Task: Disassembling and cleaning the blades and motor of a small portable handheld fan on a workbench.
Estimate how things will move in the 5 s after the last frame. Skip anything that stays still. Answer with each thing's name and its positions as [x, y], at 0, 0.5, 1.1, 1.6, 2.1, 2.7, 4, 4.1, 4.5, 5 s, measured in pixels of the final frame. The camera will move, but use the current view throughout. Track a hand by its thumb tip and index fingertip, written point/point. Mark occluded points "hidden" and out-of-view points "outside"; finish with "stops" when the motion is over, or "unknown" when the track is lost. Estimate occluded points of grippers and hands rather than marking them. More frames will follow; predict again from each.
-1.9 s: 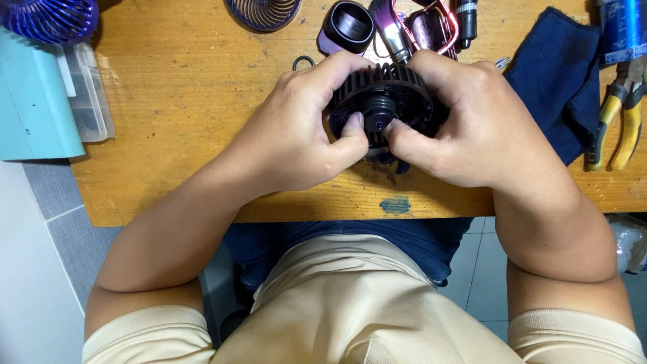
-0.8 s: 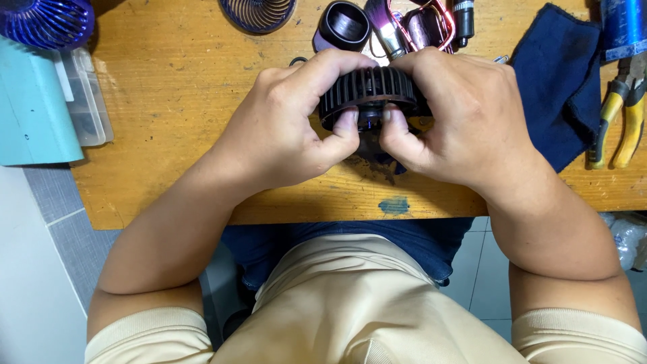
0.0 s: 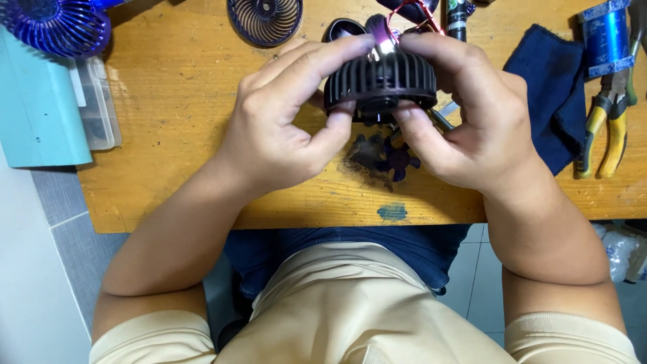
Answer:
dark purple fan housing with handle frame: [380, 87] [376, 95] [375, 105] [377, 93] [378, 95] [375, 107] [370, 102] [369, 104] [363, 117] [364, 121]
left hand: [340, 102]/[366, 43] [351, 115]/[373, 38] [350, 122]/[375, 65] [358, 119]/[374, 28] [353, 115]/[384, 44] [347, 124]/[392, 69] [352, 110]/[368, 56] [351, 109]/[371, 57] [346, 118]/[362, 88] [344, 124]/[357, 97]
right hand: [403, 102]/[411, 44] [397, 109]/[398, 48] [396, 118]/[400, 70] [399, 104]/[402, 47] [398, 106]/[399, 46] [400, 112]/[402, 68] [388, 114]/[388, 36] [387, 115]/[385, 37] [380, 127]/[363, 60] [380, 129]/[357, 67]

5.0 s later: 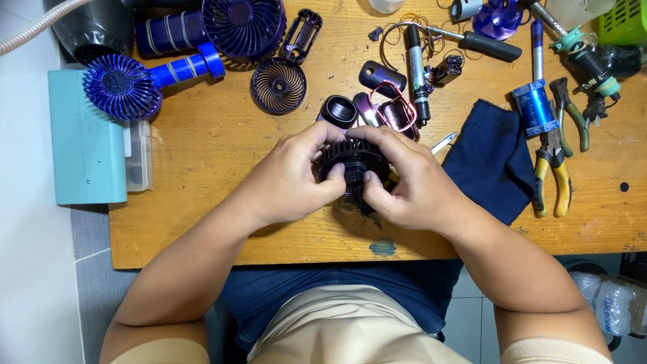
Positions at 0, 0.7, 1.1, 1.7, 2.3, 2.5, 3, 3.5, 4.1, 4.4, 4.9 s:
dark purple fan housing with handle frame: [354, 168] [362, 155] [362, 156] [359, 161] [342, 165] [339, 164] [342, 163] [343, 169] stops
small black rubber ring: hidden hidden hidden hidden [310, 136] [309, 139] [320, 132] [328, 138] [330, 144] [338, 154] [351, 155]
left hand: [339, 170]/[348, 150] [346, 164]/[362, 110] [346, 168]/[363, 117] [346, 164]/[356, 124] [307, 142]/[301, 127] [308, 143]/[301, 131] [320, 134]/[313, 128] [326, 141]/[320, 128] [325, 148]/[320, 141] [336, 157]/[326, 153] [346, 163]/[339, 166]
right hand: [366, 173]/[347, 129] [380, 154]/[367, 108] [377, 143]/[367, 113] [374, 142]/[366, 116] [361, 154]/[349, 128] [354, 161]/[344, 127] [365, 156]/[358, 118] [348, 167]/[340, 128] [346, 166]/[341, 135] [347, 169]/[343, 128] [356, 157]/[360, 154]

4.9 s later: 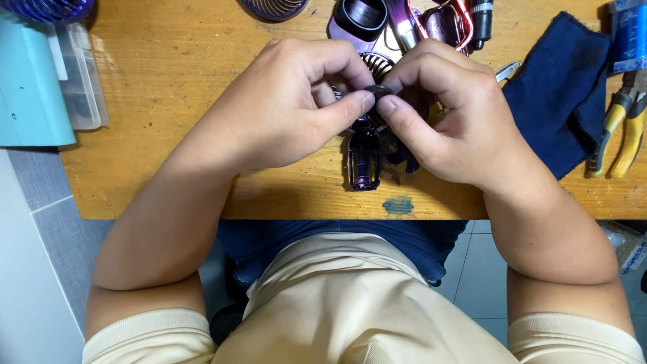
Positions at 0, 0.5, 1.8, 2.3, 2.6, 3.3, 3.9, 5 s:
dark purple fan housing with handle frame: [368, 113] [368, 113] [367, 99] stops
small black rubber ring: [377, 92] [375, 99] [369, 88] [369, 83] [368, 84] [367, 85] [369, 83] [367, 79]
left hand: [369, 103]/[361, 108] [361, 108]/[346, 113] [355, 89]/[343, 90] [354, 78]/[343, 88] [359, 79]/[348, 85] [357, 83]/[361, 77] [357, 79]/[359, 75] [357, 86]/[357, 83]
right hand: [383, 96]/[390, 91] [383, 105]/[398, 114] [384, 87]/[398, 95] [382, 82]/[396, 92] [381, 83]/[397, 73] [379, 83]/[387, 78] [380, 81]/[384, 76] [375, 83]/[378, 78]

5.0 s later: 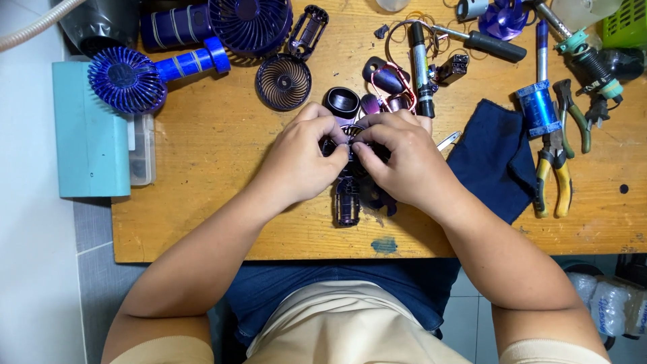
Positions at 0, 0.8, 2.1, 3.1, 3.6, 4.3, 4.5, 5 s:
dark purple fan housing with handle frame: [350, 159] [356, 154] [360, 148] [358, 145] stops
small black rubber ring: [351, 146] [361, 143] [364, 142] [360, 140] [357, 137] [356, 136] [356, 136] hidden
left hand: [344, 150]/[343, 149] [350, 147]/[350, 126] [357, 142]/[362, 98] [355, 147]/[361, 90] [349, 158]/[353, 87] [353, 158]/[354, 84] [352, 157]/[352, 83] [348, 135]/[353, 91]
right hand: [357, 149]/[359, 145] [366, 141]/[367, 139] [363, 146]/[361, 130] [363, 146]/[362, 142] [366, 142]/[359, 140] [366, 143]/[358, 133] [366, 142]/[356, 135] [365, 144]/[351, 143]

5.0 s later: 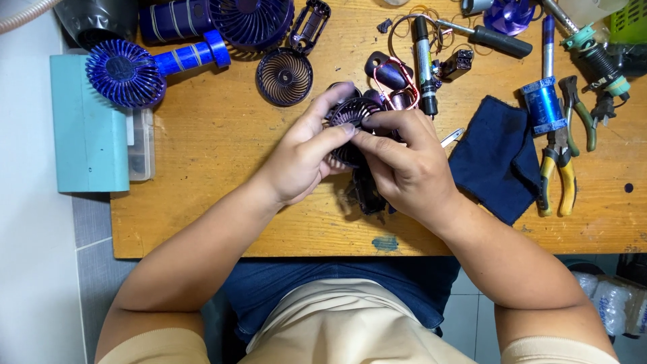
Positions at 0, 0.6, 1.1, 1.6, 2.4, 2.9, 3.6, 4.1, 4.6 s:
left hand: [349, 129]/[354, 85] [347, 127]/[357, 99] [350, 131]/[360, 100] [352, 134]/[361, 103] [350, 131]/[358, 100] [350, 128]/[357, 98] [352, 141]/[361, 89] [359, 144]/[367, 93] [359, 145]/[371, 98]
right hand: [366, 139]/[352, 136] [362, 145]/[350, 146] [363, 144]/[357, 143] [364, 147]/[361, 144] [361, 150]/[359, 154] [363, 151]/[361, 153] [372, 147]/[368, 139] [367, 151]/[376, 144] [370, 147]/[378, 148]

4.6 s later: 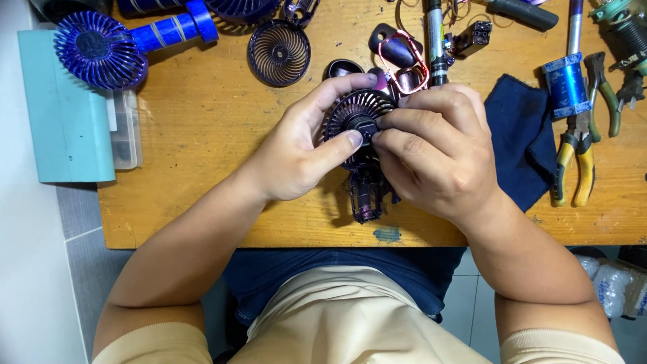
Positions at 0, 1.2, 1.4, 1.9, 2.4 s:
left hand: [361, 133]/[374, 79] [357, 132]/[369, 73] [356, 137]/[372, 75] [357, 154]/[373, 79] [357, 147]/[366, 60]
right hand: [373, 136]/[381, 137] [377, 137]/[379, 134] [374, 141]/[382, 132] [373, 146]/[377, 128] [376, 130]/[384, 112]

